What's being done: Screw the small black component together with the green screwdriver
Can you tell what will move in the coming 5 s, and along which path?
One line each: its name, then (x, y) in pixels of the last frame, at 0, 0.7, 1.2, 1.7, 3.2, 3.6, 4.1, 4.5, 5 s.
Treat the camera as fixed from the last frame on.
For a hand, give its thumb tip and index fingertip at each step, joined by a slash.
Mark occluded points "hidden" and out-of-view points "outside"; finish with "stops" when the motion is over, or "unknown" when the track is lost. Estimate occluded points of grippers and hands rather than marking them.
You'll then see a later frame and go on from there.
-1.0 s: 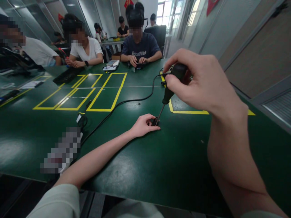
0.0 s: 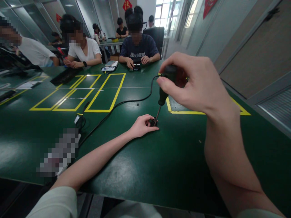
left hand: (160, 130)/(157, 123) (160, 130)/(156, 123) (160, 130)/(157, 124) (160, 130)/(157, 123) (160, 130)/(157, 124) (160, 130)/(157, 124) (160, 130)/(157, 124) (160, 128)/(154, 121) (158, 124)/(153, 118)

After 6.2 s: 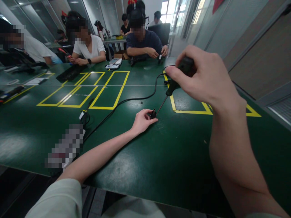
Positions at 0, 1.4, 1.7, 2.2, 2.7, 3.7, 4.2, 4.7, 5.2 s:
green-handled screwdriver: (172, 88) (166, 117) (171, 117) stops
small black component: (151, 114) (151, 115) (151, 113) (152, 108) (144, 112) (141, 108) (107, 98) (101, 100) hidden
black post with round metal base: hidden hidden hidden (153, 116) (153, 116) (145, 110) (109, 98) stops
left hand: (158, 120)/(154, 115) (156, 117)/(154, 112) (156, 116)/(155, 112) (156, 111)/(157, 107) (147, 117)/(148, 113) (151, 116)/(143, 114) (116, 98)/(110, 101) (112, 104)/(107, 103) unknown
right hand: (168, 71)/(174, 70) (157, 99)/(159, 99) (160, 95)/(160, 95) (162, 91)/(161, 93) unknown

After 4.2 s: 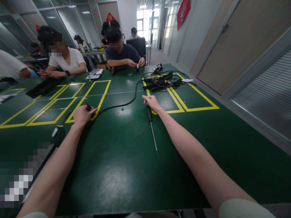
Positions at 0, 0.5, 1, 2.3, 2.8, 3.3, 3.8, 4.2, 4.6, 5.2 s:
green-handled screwdriver: (151, 120) (151, 120) (151, 120) (151, 120) (151, 120) (151, 120) (153, 121) (160, 101) (166, 92) (164, 94)
small black component: (88, 110) (81, 113) hidden (86, 107) (87, 109) (91, 108) (125, 115) (137, 124) stops
left hand: (98, 108)/(92, 112) (93, 115)/(88, 115) unknown

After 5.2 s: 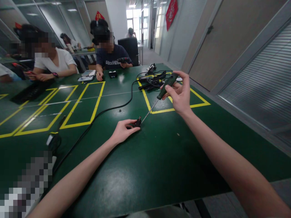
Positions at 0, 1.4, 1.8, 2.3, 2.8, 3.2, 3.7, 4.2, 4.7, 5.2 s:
green-handled screwdriver: (161, 94) (145, 90) (146, 91) (148, 90) (149, 90) (148, 90) stops
small black component: (137, 124) (133, 119) stops
left hand: (140, 129)/(139, 122) (139, 122)/(133, 120) (138, 121)/(133, 120) stops
right hand: (164, 88)/(173, 74) (146, 72)/(143, 64) (147, 70)/(145, 58) (154, 67)/(146, 63) (153, 71)/(150, 64) (152, 70)/(148, 62) (149, 71)/(148, 59) (150, 70)/(148, 55) (147, 74)/(153, 67) (148, 72)/(150, 60)

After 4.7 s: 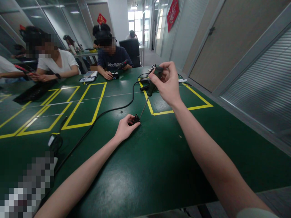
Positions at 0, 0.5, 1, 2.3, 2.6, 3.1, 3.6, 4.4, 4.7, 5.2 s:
green-handled screwdriver: (150, 92) (149, 91) (149, 91) (149, 92) (149, 92) (149, 92) (149, 92) (147, 93) (148, 94) (158, 91)
right hand: (149, 76)/(155, 69) (150, 74)/(153, 62) (153, 72)/(150, 65) (153, 72)/(152, 66) (153, 72)/(151, 64) (152, 72)/(152, 64) (149, 76)/(151, 65) (149, 75)/(151, 65) (147, 79)/(151, 67) (159, 71)/(162, 59)

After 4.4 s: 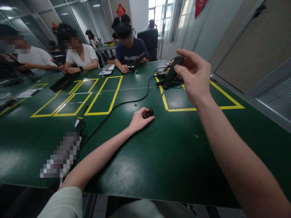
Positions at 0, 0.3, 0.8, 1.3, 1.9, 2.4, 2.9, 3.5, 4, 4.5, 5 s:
green-handled screwdriver: (166, 85) (168, 86) (179, 83) (167, 89) stops
right hand: (171, 65)/(175, 54) (169, 69)/(174, 56) (184, 60)/(189, 46) (171, 71)/(174, 52) (169, 74)/(172, 56) (167, 75)/(169, 57) (169, 70)/(167, 54) (166, 68)/(169, 55) (176, 61)/(169, 56) (173, 63)/(168, 60) (171, 63)/(172, 52)

